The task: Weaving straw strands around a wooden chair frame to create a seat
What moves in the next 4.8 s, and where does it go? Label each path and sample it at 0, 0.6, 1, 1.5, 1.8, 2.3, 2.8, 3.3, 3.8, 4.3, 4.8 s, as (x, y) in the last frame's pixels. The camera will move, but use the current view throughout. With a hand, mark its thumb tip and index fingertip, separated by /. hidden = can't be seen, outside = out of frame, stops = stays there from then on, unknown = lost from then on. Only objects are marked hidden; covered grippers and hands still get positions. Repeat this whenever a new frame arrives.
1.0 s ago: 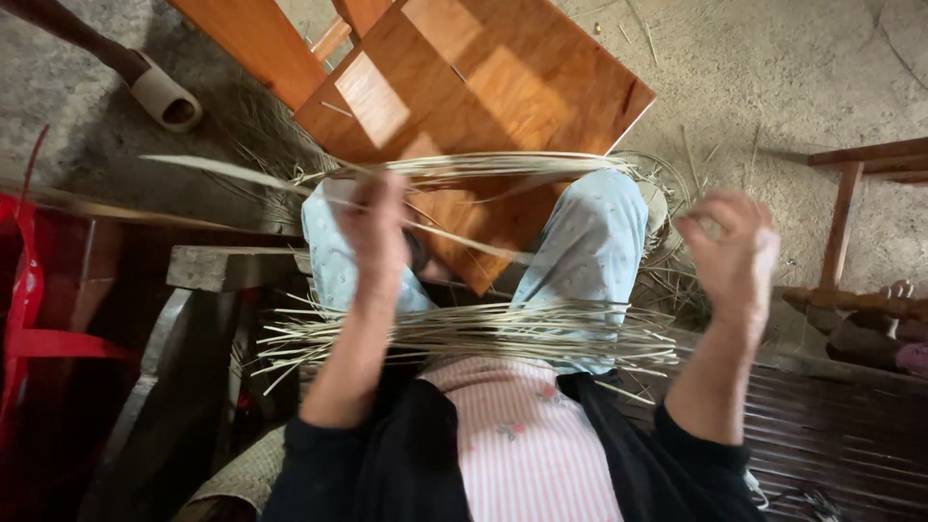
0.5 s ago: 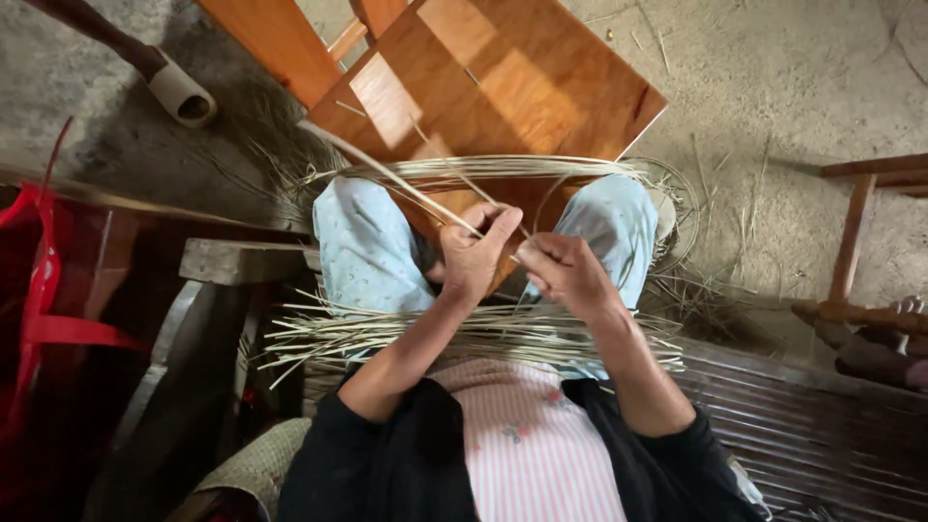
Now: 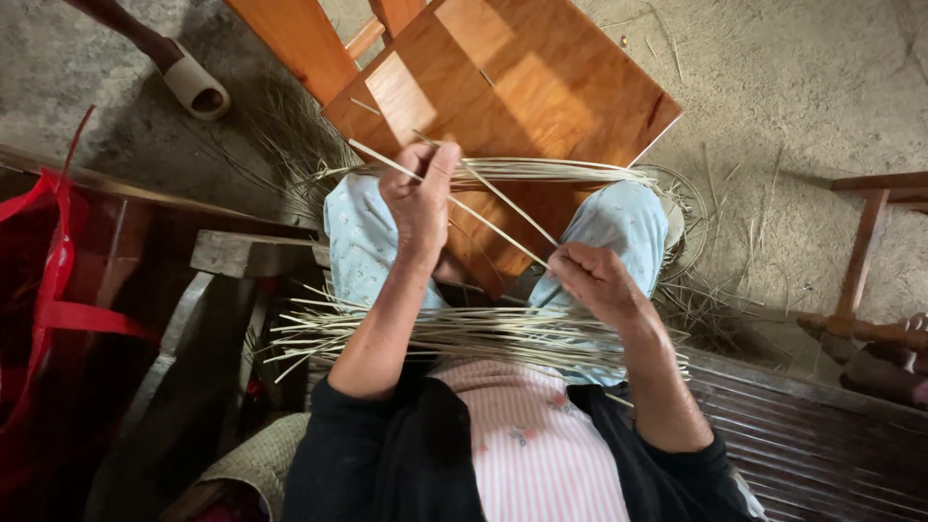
thin pale straw strand: (467, 209) (463, 228) (462, 216) (435, 258) (421, 262) (412, 264) (472, 268) (500, 297) hidden hidden hidden
left hand: (453, 145)/(450, 155) (323, 141)/(318, 147) (246, 163)/(246, 179) (447, 205)/(439, 178) (566, 280)/(568, 276) (551, 274)/(543, 270) (416, 269)/(416, 270) (438, 283)/(439, 269) (492, 241)/(498, 247) (486, 256)/(499, 247) (489, 251)/(496, 239)
right hand: (552, 259)/(552, 275) (637, 244)/(638, 233) (758, 240)/(750, 218) (565, 274)/(558, 250) (583, 254)/(572, 236) (573, 266)/(572, 260) (647, 260)/(644, 259) (655, 293)/(658, 290) (575, 187)/(577, 181) (506, 173)/(521, 162) (504, 180)/(504, 177)

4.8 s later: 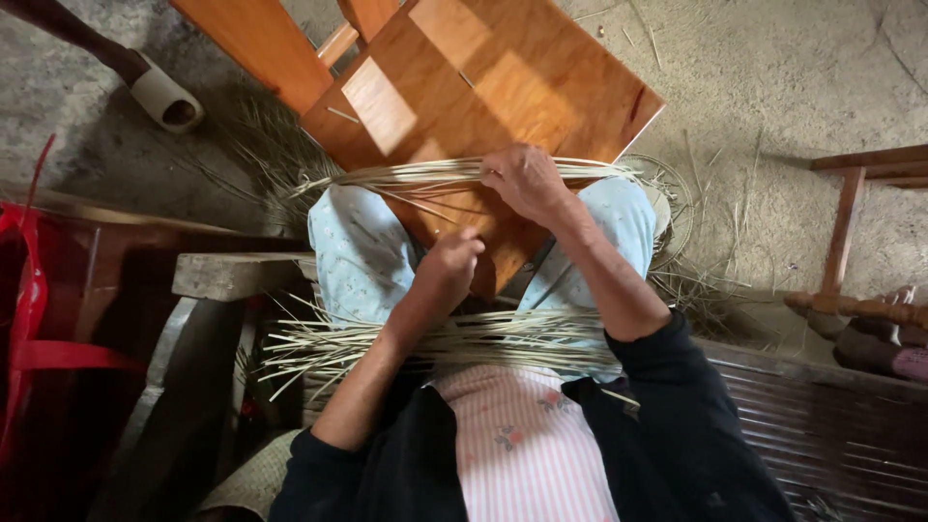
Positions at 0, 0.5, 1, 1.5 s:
thin pale straw strand: (464, 178) (538, 159) (458, 142) (409, 154)
left hand: (475, 252)/(481, 240) (426, 230)/(423, 173) (524, 260)/(530, 236) (490, 220)/(493, 217)
right hand: (485, 180)/(485, 178) (682, 164)/(680, 150) (525, 258)/(529, 251) (550, 256)/(548, 258)

